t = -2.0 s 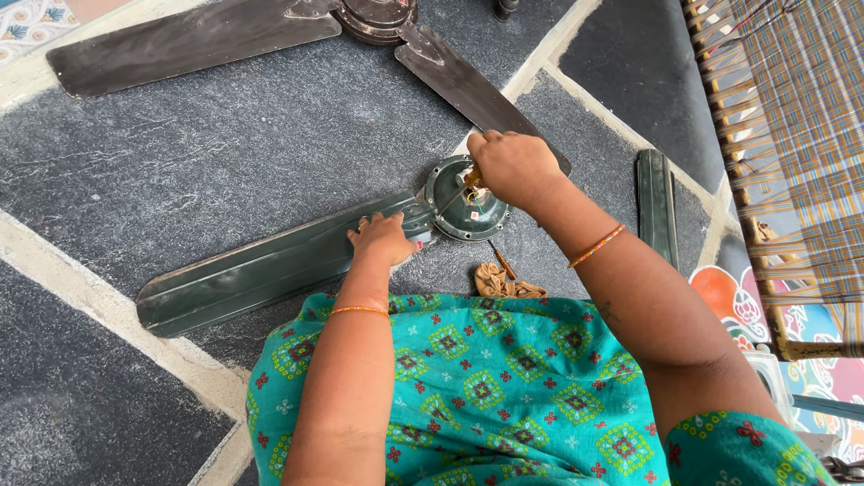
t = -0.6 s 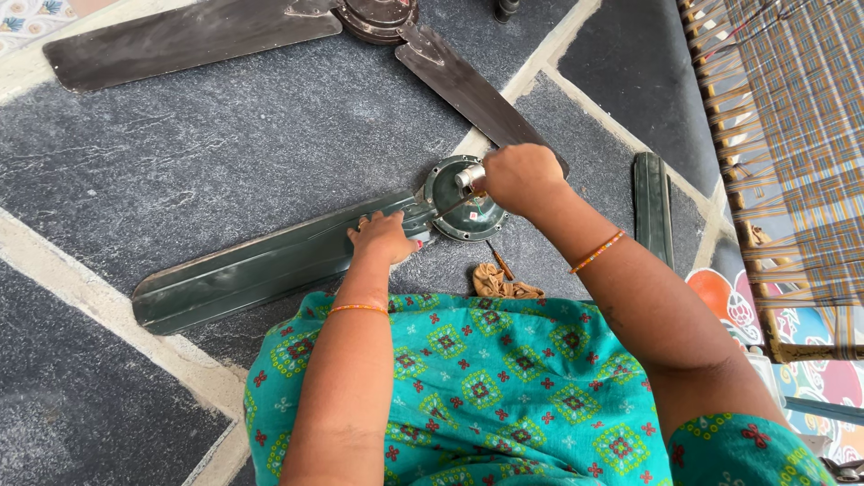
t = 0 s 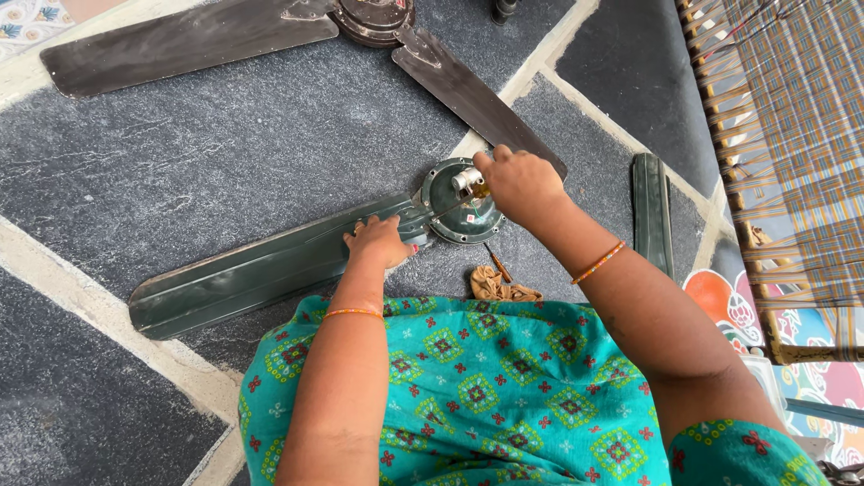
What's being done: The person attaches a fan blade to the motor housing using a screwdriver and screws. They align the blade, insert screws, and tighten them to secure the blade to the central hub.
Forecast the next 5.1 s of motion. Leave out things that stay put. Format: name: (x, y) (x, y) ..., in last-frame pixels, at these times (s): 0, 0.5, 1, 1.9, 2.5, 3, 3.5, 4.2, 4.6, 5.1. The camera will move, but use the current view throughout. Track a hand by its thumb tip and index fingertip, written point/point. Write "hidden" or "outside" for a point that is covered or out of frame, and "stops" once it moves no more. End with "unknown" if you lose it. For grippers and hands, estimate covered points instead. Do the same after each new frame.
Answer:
yellow-handled screwdriver: (473, 193) (469, 193) (475, 196) (471, 194) (463, 193) (458, 194) (457, 195) (460, 196) (458, 199) (448, 197)
right hand: (495, 184)/(488, 164) (473, 210)/(491, 190) (485, 207)/(499, 186) (483, 195)/(489, 185) (477, 182)/(477, 180) (467, 179)/(470, 177) (470, 172)/(473, 172) (479, 182)/(466, 166) (473, 174)/(463, 168) (464, 174)/(456, 174)

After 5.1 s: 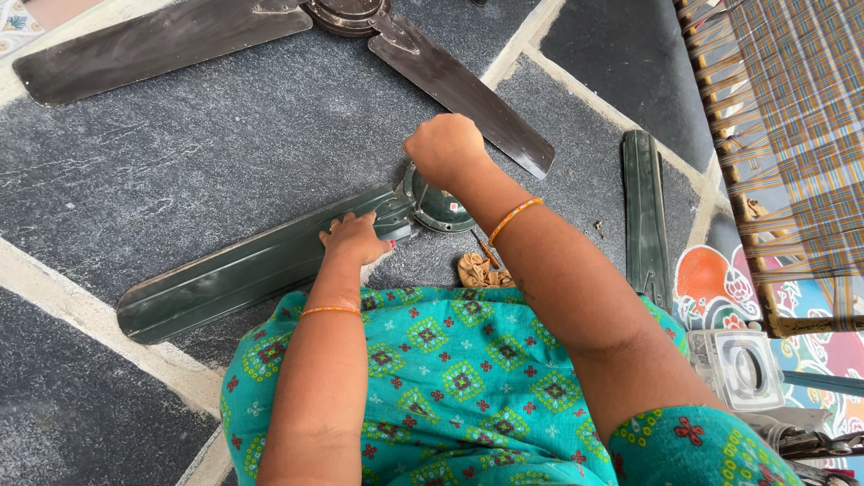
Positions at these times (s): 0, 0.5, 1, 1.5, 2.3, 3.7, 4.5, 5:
yellow-handled screwdriver: (420, 186) (412, 185) (419, 191) (421, 194) (420, 185) (543, 211) (544, 207) (505, 219)
left hand: (393, 246)/(373, 213) (392, 247)/(371, 213) (392, 248)/(370, 214) (390, 248)/(369, 214) (387, 252)/(365, 219) (393, 256)/(381, 213) (393, 257)/(406, 212) (374, 238)/(395, 203)
right hand: (435, 163)/(427, 162) (429, 159)/(426, 156) (430, 165)/(431, 168) (437, 172)/(441, 175) (426, 162)/(428, 163) (550, 225)/(570, 225) (538, 206)/(550, 214) (504, 239)/(517, 228)

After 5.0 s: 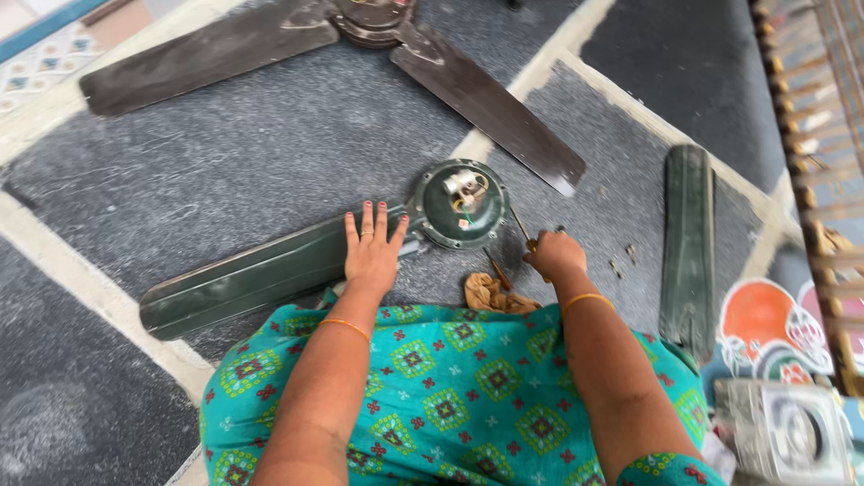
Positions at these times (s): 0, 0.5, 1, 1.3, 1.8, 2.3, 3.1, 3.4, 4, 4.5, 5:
yellow-handled screwdriver: (527, 238) (523, 258) stops
green fan blade: (274, 273) (275, 273) (278, 217) (273, 198) (278, 198) (273, 195) (271, 199) (272, 198) (272, 198) (267, 202) (258, 205)
small metal screw: (560, 229) (560, 229) (560, 229) (560, 229) (560, 229) (550, 222) (589, 214) (567, 227) (567, 226) (527, 205) (441, 271)
left hand: (381, 253)/(405, 218) (384, 249)/(406, 216) (369, 226)/(386, 191) (372, 230)/(374, 187) (382, 246)/(374, 195) (388, 247)/(380, 193) (390, 248)/(380, 195) unknown
right hand: (525, 258)/(541, 247) (517, 256)/(534, 245) (489, 249)/(502, 188) (484, 253)/(499, 186) (576, 223)/(578, 219) (546, 234)/(544, 225) (600, 209)/(598, 213) (572, 237)/(575, 234) (573, 228)/(579, 233) (528, 205)/(523, 205) (437, 269)/(433, 266)

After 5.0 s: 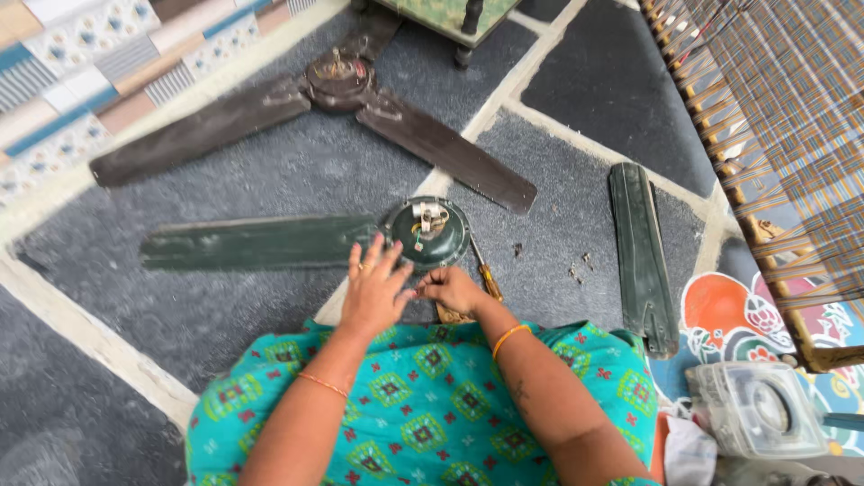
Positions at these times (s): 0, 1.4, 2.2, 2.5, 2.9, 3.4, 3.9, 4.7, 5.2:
green fan blade: (262, 243) (239, 259) (259, 249) stops
small metal screw: (420, 283) (428, 295) (434, 297) (428, 297) stops
left hand: (410, 293)/(409, 267) (405, 291)/(395, 287) (399, 276)/(392, 274) (400, 277)/(398, 269) (402, 278)/(400, 270) (400, 276)/(399, 271) (387, 278)/(385, 272) (385, 295)/(387, 294) (387, 304)/(386, 297)
right hand: (423, 293)/(419, 292) (438, 300)/(435, 293) (441, 312)/(435, 307) (437, 317)/(428, 309) (438, 320)/(427, 308) (437, 319)/(426, 307) (432, 319)/(421, 305) stops

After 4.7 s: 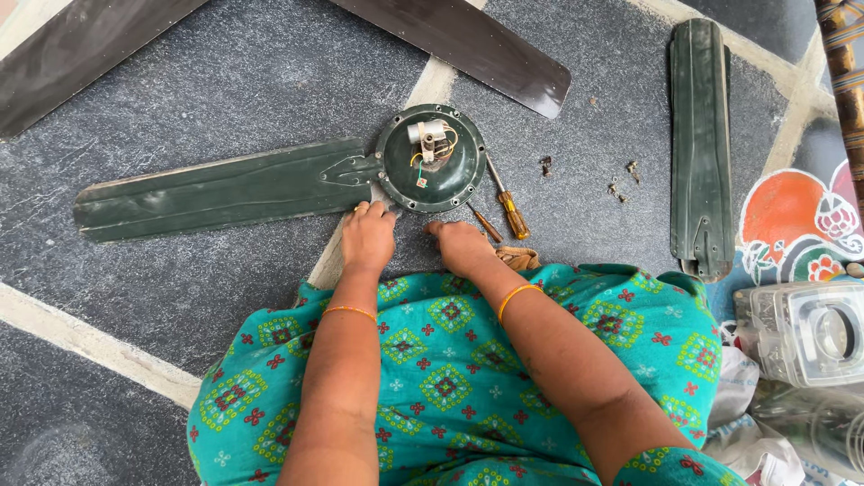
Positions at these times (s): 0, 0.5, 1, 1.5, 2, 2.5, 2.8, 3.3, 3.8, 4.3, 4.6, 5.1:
left hand: (386, 222)/(389, 220) (391, 231)/(389, 223) (412, 211)/(409, 209) (410, 203)/(406, 201) (408, 215)/(411, 204) (404, 219)/(410, 207) (404, 220)/(410, 206) (403, 220)/(410, 206) (407, 215)/(404, 207) stops

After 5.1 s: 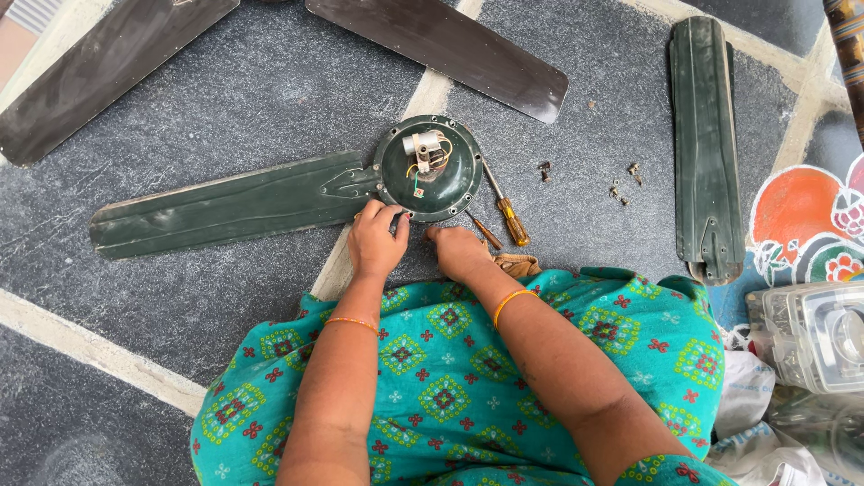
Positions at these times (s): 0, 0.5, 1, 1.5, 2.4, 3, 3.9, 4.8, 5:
green fan motor housing: (428, 167) (425, 178) (420, 182) (414, 181) (418, 176) stops
small metal screw: (429, 232) (423, 229) (416, 227) (396, 232) stops
left hand: (405, 216)/(400, 210) (399, 232)/(375, 209) (380, 233)/(390, 227) (383, 230)/(394, 219) stops
right hand: (448, 256)/(427, 237) (426, 236)/(427, 223) (420, 232)/(421, 222) (400, 231)/(398, 224) (397, 234)/(392, 230) (396, 228)/(395, 221) (398, 233)/(399, 222) (396, 229)/(405, 223) (394, 231)/(397, 224)

